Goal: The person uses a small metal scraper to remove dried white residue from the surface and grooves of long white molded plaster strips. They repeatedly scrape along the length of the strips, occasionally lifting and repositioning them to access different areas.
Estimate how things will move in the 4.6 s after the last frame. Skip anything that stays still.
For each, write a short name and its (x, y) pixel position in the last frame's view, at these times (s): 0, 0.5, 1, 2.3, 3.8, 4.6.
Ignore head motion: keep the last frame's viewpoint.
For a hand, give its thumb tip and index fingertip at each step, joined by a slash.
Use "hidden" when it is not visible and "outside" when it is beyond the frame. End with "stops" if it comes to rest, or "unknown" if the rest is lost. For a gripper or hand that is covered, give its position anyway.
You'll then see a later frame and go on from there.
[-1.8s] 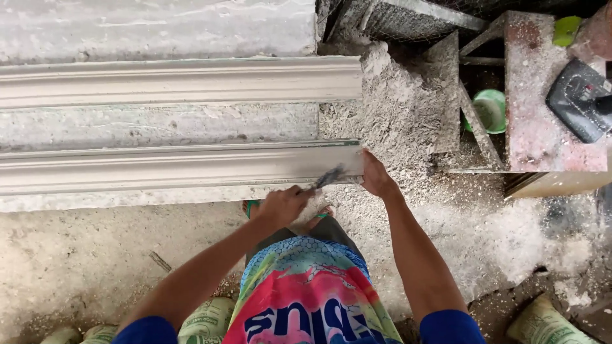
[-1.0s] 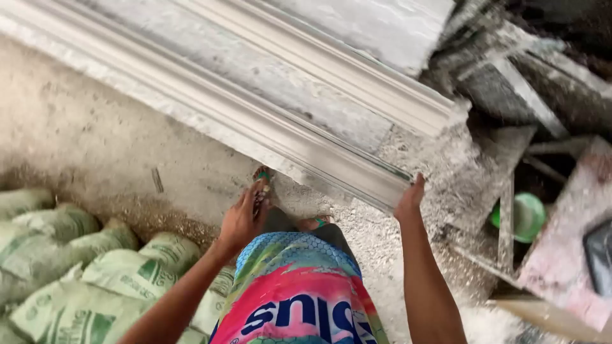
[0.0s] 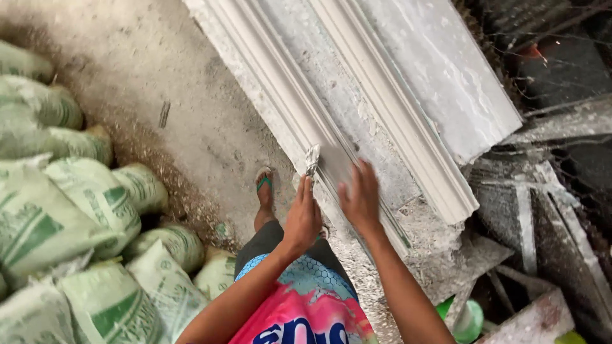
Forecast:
small metal scraper with purple handle: (312, 166) (316, 160) (306, 149) (223, 16) outside outside
left hand: (314, 202)/(308, 176) (322, 199)/(316, 170) (318, 169)/(304, 150) (230, 51)/(225, 29) outside outside
right hand: (344, 185)/(354, 164) (325, 175)/(336, 152) (328, 176)/(337, 154) (262, 79)/(265, 51) outside outside

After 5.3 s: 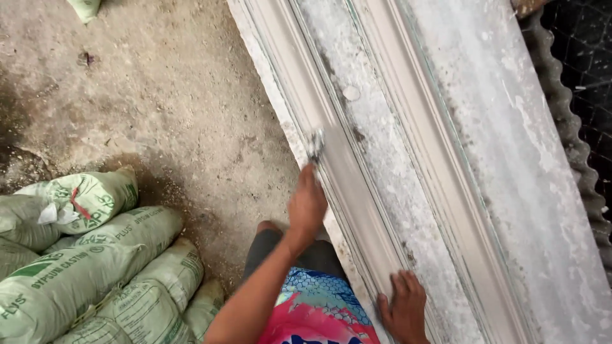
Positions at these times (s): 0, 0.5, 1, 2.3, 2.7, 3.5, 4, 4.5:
small metal scraper with purple handle: (314, 153) (295, 104) (269, 55) outside outside outside outside outside
left hand: (321, 186)/(314, 165) (300, 142)/(293, 118) (278, 96)/(271, 75) (237, 8)/outside outside outside outside outside
right hand: (381, 292)/(393, 272) (312, 141)/(325, 116) (309, 140)/(322, 115) (309, 136)/(321, 111) (311, 136)/(323, 112) (311, 133)/(324, 108) (258, 4)/outside outside

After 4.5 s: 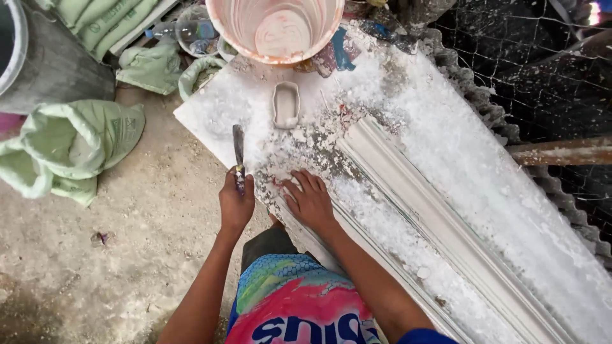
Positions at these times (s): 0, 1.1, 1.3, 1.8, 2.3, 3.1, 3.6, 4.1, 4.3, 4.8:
small metal scraper with purple handle: (239, 160) (310, 150) (313, 147) (335, 140) (337, 136) (333, 139) (343, 133) (338, 134) (341, 133) (355, 128)
left hand: (251, 177)/(241, 168) (313, 156)/(320, 146) (316, 154)/(323, 144) (321, 150)/(327, 143) (320, 147)/(330, 141) (313, 154)/(324, 143) (334, 146)/(336, 143) (325, 146)/(331, 140) (327, 145)/(335, 136) (344, 136)/(348, 129)
right hand: (284, 195)/(283, 181) (339, 128)/(344, 130) (342, 131)/(346, 131) (356, 110)/(346, 123) (359, 105)/(348, 118) (364, 123)/(365, 133) (373, 128)/(372, 112) (363, 124)/(369, 133) (366, 125)/(368, 134) (374, 133)/(373, 140)

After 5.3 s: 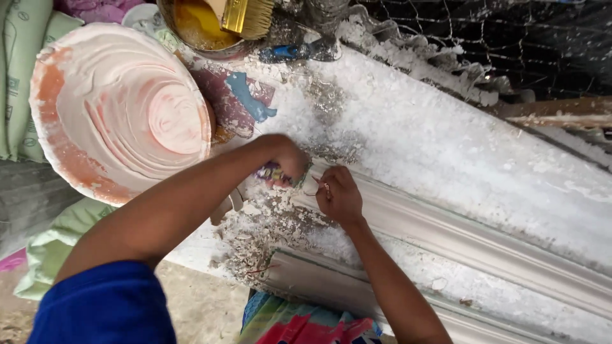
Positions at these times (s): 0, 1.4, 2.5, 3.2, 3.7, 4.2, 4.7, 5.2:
small metal scraper with purple handle: (279, 174) (381, 201) (354, 191) (557, 267) outside outside outside outside
left hand: (289, 189)/(284, 185) (370, 202)/(369, 197) (337, 187)/(355, 183) (549, 259)/(544, 259) outside outside outside outside
right hand: (324, 183)/(329, 198) (405, 215)/(392, 200) (493, 318)/(497, 312) (495, 319)/(516, 315) outside outside outside outside

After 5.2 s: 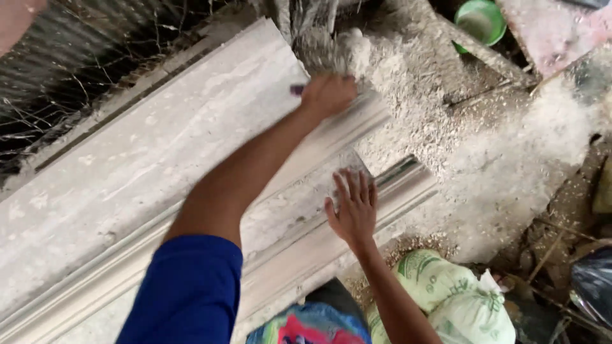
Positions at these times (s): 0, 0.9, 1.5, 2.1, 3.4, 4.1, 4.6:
small metal scraper with purple handle: (344, 88) (319, 59) outside outside outside outside outside
left hand: (348, 92)/(343, 93) (321, 88)/(317, 88) outside outside outside outside outside
right hand: (328, 198)/(335, 172) (328, 192)/(335, 168) (218, 259)/(211, 247) outside outside outside outside

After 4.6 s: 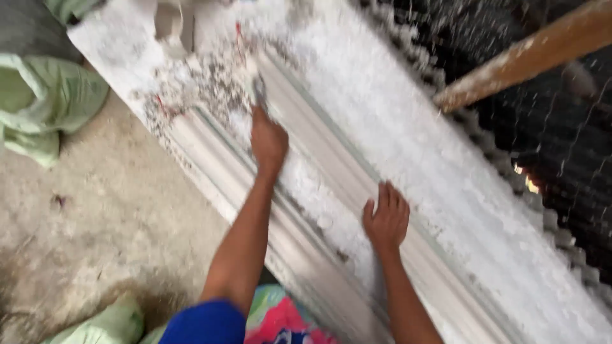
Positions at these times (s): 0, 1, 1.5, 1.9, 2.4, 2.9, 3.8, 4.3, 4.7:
small metal scraper with purple handle: (258, 97) (253, 125) (274, 117) (274, 118) (269, 109) (289, 132) (336, 184) (372, 232) (375, 233)
left hand: (264, 121)/(253, 101) (230, 139)/(239, 125) (244, 113)/(261, 116) (243, 115)/(253, 118) (235, 113)/(245, 117) (254, 129)/(263, 132) (304, 180)/(313, 185) (347, 229)/(354, 229) (350, 234)/(357, 232)
right hand: (370, 197)/(380, 183) (366, 199)/(377, 184) (324, 249)/(346, 245) (322, 248)/(345, 243) (324, 247)/(347, 244) (323, 246)/(346, 244) (325, 248)/(347, 244) (329, 264)/(351, 258) outside

